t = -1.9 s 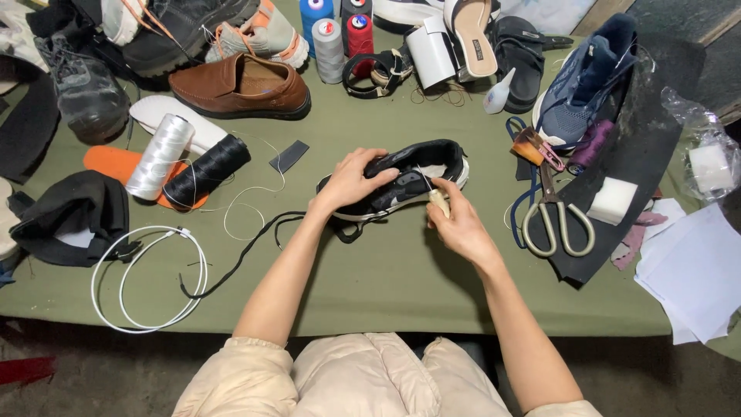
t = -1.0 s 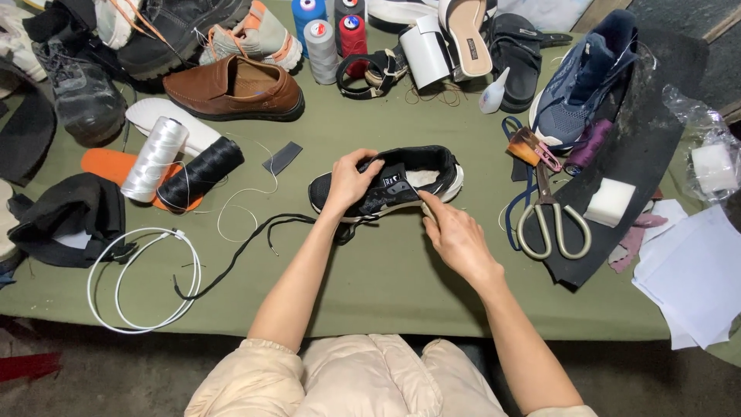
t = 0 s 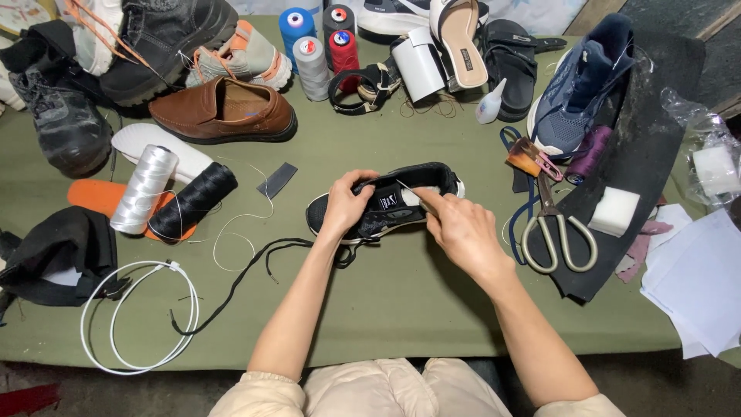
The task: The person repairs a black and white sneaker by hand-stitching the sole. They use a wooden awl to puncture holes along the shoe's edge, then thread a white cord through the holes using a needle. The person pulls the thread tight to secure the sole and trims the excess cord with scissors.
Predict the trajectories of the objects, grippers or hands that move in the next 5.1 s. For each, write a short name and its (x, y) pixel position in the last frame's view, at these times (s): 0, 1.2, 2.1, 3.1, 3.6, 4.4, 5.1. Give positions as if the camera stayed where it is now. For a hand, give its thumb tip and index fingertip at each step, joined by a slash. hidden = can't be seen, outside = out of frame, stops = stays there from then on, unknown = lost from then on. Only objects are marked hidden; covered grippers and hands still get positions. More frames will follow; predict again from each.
black and white sneaker: (387, 203) (387, 203) (395, 158) (416, 160) (402, 173) (413, 199) (418, 206)
wooden-handled awl: (421, 200) (425, 206) (475, 199) (454, 200) (469, 210) hidden hidden
left hand: (372, 187)/(377, 174) (370, 205)/(375, 176) (356, 155)/(367, 153) (371, 160)/(382, 155) (384, 221)/(391, 191) (360, 214)/(351, 195) (368, 235)/(356, 200)
right hand: (434, 217)/(419, 196) (433, 220)/(427, 203) (466, 208)/(473, 190) (431, 199)/(456, 187) (496, 160)/(461, 167) (487, 185)/(471, 195) (488, 198)/(476, 212)

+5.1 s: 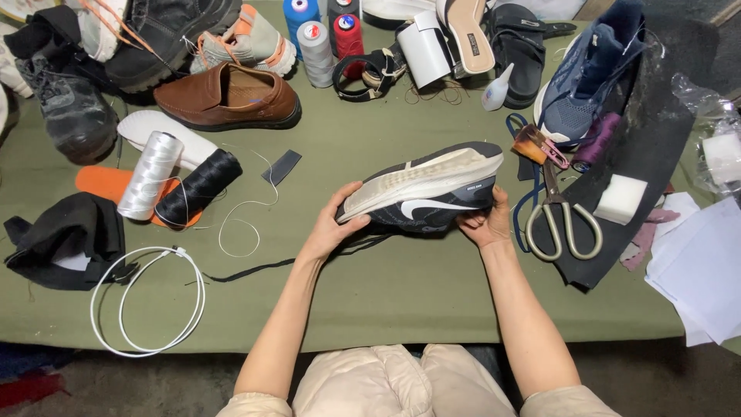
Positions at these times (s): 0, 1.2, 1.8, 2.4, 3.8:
black and white sneaker: (423, 191) (407, 174) (398, 161) (386, 163) (114, 11)
wooden-handled awl: hidden hidden (473, 206) (472, 199) (464, 193)
left hand: (373, 219)/(361, 184) (351, 185)/(327, 147) (326, 158)/(320, 148) (325, 162)/(306, 152) (102, 83)/(109, 86)
right hand: (494, 185)/(481, 198) (479, 190)/(467, 192) (472, 189)/(455, 178) (469, 185)/(454, 185) (460, 184)/(440, 172)

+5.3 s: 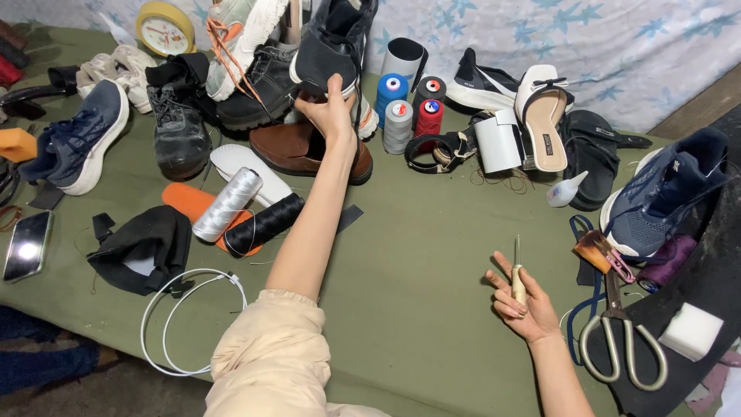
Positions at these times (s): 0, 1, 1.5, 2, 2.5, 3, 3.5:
black and white sneaker: (332, 46) (358, 56) stops
grey sneaker with orange laces: (240, 42) (240, 42) (243, 9) (247, 6) (253, 28) (266, 47) (275, 64)
left hand: (335, 77)/(311, 86) (251, 70)/(237, 61) (249, 83)/(204, 65) (232, 65)/(214, 50) (267, 91)/(244, 74) (264, 116)/(243, 84) (381, 120)/(384, 121)

